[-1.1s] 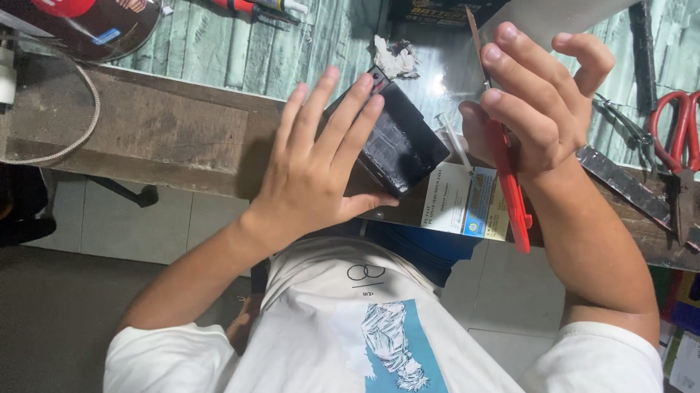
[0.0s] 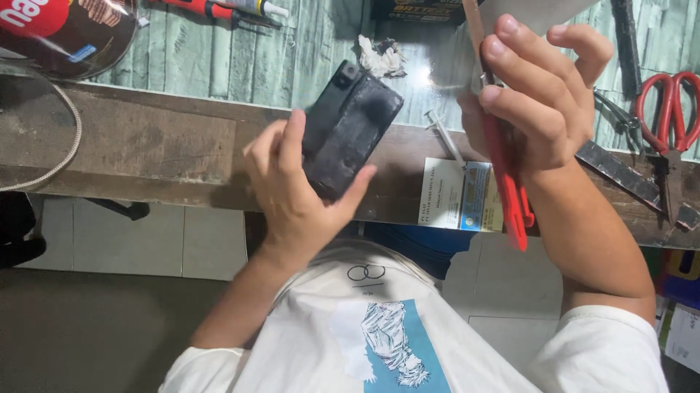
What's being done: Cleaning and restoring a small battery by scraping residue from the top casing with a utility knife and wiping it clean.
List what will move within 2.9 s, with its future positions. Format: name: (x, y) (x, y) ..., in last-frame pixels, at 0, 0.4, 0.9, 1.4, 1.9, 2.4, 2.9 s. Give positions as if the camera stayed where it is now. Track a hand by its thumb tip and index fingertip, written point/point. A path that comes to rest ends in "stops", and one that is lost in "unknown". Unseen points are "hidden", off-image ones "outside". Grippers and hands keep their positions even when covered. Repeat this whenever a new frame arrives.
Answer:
small black battery: (348, 131) (342, 147) (344, 144) stops
red utility knife: (495, 136) (445, 270) (394, 271) (400, 249) (417, 226) (416, 245) (424, 219)
left hand: (372, 168)/(298, 119) (371, 215)/(290, 103) (363, 214)/(301, 110) (366, 214)/(300, 107) (364, 212)/(300, 105) (377, 219)/(284, 122) (377, 199)/(315, 138)
right hand: (472, 103)/(489, 97) (397, 216)/(391, 213) (363, 223)/(366, 220) (383, 200)/(375, 196) (387, 181)/(381, 168) (385, 203)/(379, 190) (387, 179)/(383, 168)

